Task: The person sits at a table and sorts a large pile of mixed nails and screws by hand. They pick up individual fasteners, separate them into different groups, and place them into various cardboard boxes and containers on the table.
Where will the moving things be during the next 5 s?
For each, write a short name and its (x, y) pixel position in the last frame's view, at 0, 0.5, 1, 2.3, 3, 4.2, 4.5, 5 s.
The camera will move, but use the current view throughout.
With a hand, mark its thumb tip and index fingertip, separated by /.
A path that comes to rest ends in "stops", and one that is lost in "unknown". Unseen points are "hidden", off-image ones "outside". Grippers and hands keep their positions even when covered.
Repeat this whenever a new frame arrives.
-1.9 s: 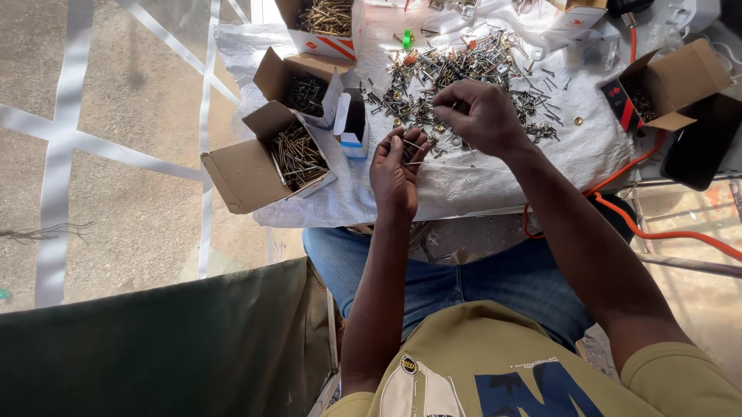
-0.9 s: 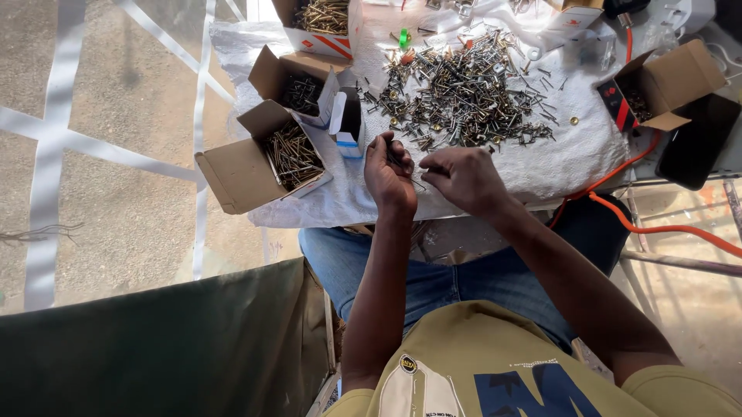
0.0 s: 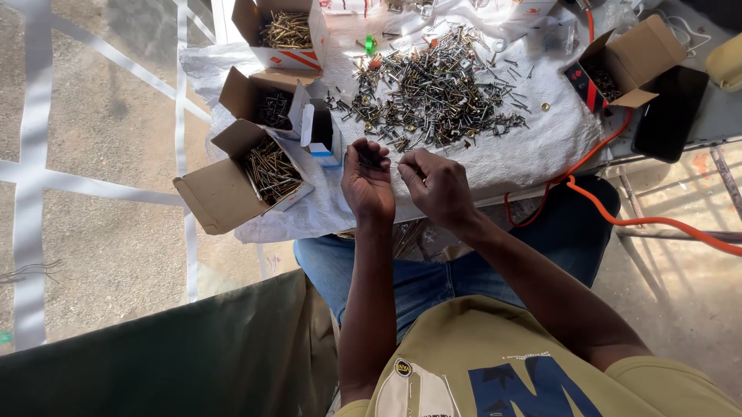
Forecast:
handful of dark nails: (371, 163) (370, 174) (383, 172) (384, 172) (376, 175) (378, 176) (376, 173) (379, 170)
left hand: (350, 149)/(363, 143) (352, 153)/(372, 147) (358, 155)/(377, 151) (358, 155)/(378, 151) (355, 153)/(374, 164) (352, 152)/(375, 162) (353, 151)/(374, 161) (355, 152)/(375, 156)
right hand: (402, 164)/(402, 166) (380, 162)/(383, 150) (442, 143)/(446, 142) (405, 135)/(407, 132) (453, 101)/(456, 92) (437, 113)/(437, 110) (429, 103)/(430, 102) (419, 112)/(421, 108)

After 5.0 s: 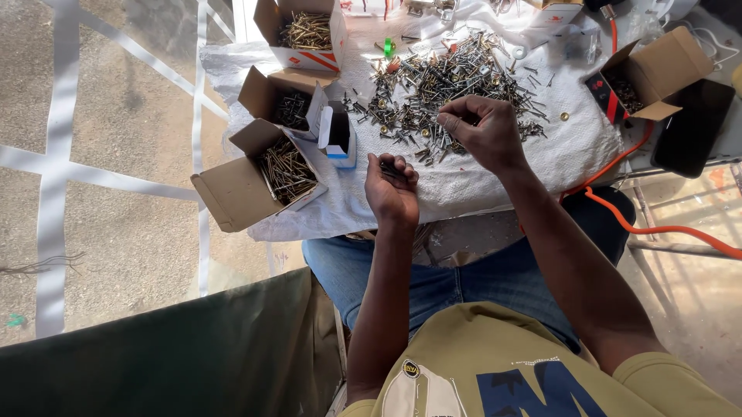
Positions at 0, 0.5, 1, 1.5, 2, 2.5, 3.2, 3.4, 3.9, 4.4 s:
handful of dark nails: (393, 173) (392, 181) (391, 182) (390, 181) (390, 181) (390, 180) (391, 176) (391, 175) (400, 181) (405, 183)
left hand: (369, 153)/(390, 159) (367, 152)/(385, 172) (366, 152)/(386, 170) (367, 154)/(385, 173) (366, 153)/(386, 172) (367, 153)/(386, 172) (369, 152)/(390, 167) (370, 152)/(391, 165) (369, 152)/(394, 171) (384, 149)/(405, 168)
right hand: (438, 117)/(439, 114) (441, 94)/(450, 75) (421, 147)/(417, 119) (475, 74)/(475, 67) (459, 71)/(448, 55) (468, 98)/(471, 99) (470, 100)/(468, 94) (465, 100)/(468, 98) (426, 165)/(426, 162) (491, 127)/(497, 130)

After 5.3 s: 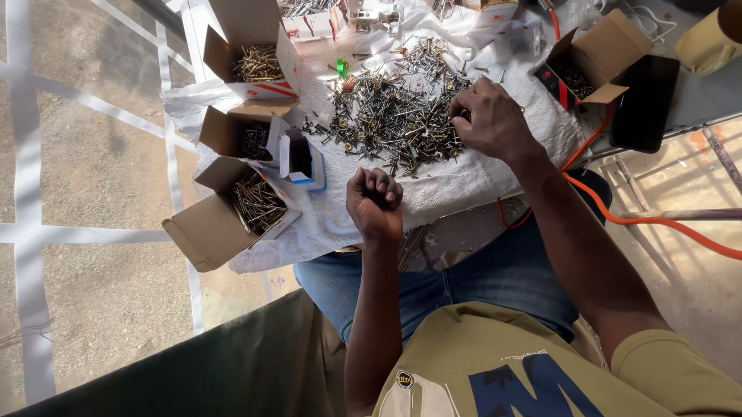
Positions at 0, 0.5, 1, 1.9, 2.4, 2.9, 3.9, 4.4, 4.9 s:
left hand: (358, 167)/(371, 185) (353, 163)/(371, 177) (361, 158)/(384, 158) (350, 164)/(370, 180) (358, 166)/(369, 166) (345, 169)/(365, 192) stops
right hand: (457, 121)/(454, 111) (457, 116)/(459, 109) (388, 171)/(390, 163) (431, 127)/(430, 122) (453, 96)/(454, 93) (440, 117)/(430, 108) (453, 101)/(443, 90) (470, 78)/(464, 76) (443, 81)/(452, 89)

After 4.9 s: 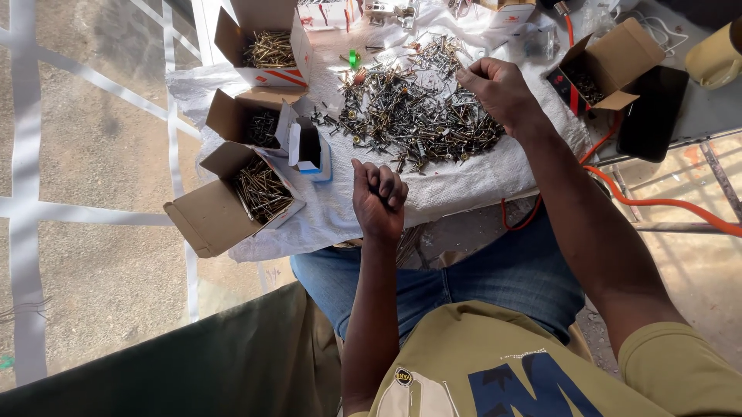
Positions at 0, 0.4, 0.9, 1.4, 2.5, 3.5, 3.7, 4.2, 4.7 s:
right hand: (457, 78)/(466, 86) (450, 102)/(455, 110) (432, 80)/(437, 92) (409, 106)/(409, 107) (410, 72)/(410, 79) (406, 88)/(409, 89) (412, 77)/(413, 74) (389, 92)/(389, 91) (403, 62)/(399, 66)

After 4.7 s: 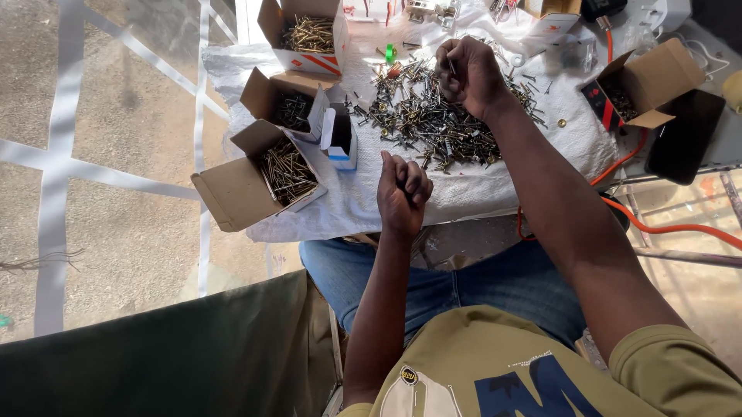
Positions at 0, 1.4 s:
right hand: (448, 60)/(442, 63) (435, 89)/(441, 81)

